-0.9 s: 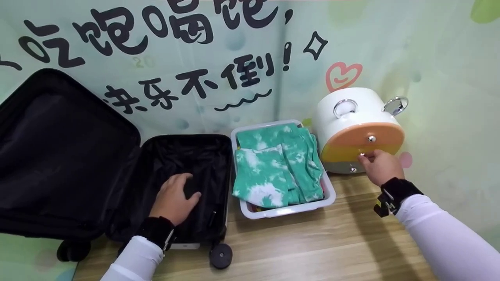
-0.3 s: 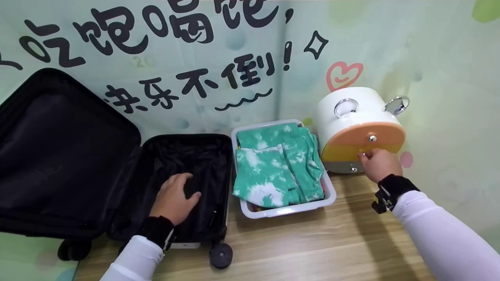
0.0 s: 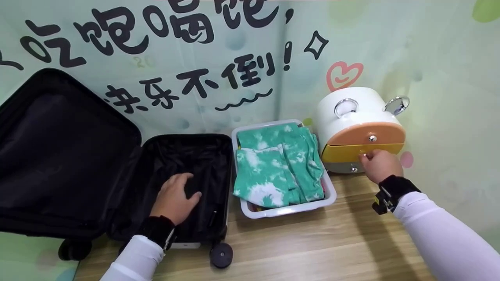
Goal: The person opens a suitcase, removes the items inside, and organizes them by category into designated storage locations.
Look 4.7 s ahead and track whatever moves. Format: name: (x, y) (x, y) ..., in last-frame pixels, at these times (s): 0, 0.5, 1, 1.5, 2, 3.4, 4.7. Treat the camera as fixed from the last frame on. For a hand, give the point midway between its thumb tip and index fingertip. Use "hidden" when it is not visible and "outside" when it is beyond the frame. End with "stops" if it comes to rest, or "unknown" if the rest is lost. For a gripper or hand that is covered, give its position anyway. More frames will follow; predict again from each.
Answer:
yellow drawer: (360, 153) (364, 156) (366, 158) (369, 160) stops
black lipstick tube: (213, 219) (213, 219) (213, 219) (213, 219) (213, 219) (216, 214) (205, 171)
right hand: (361, 154) (362, 159) (365, 163) (368, 168) (371, 172) (383, 152) (364, 146)

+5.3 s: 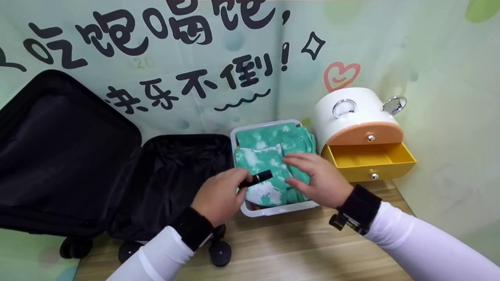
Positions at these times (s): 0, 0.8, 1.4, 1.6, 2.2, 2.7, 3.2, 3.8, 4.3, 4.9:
black lipstick tube: (256, 179) (299, 165) (358, 158) (361, 158) (359, 161) (357, 162) (352, 164) (352, 164) (352, 164) hidden
left hand: (247, 180) (239, 177) (198, 176) (195, 176) (191, 178) stops
right hand: (283, 165) (305, 163) (363, 154) (365, 155) (364, 157) (365, 159) (365, 152) (360, 173) (362, 169) (360, 154)

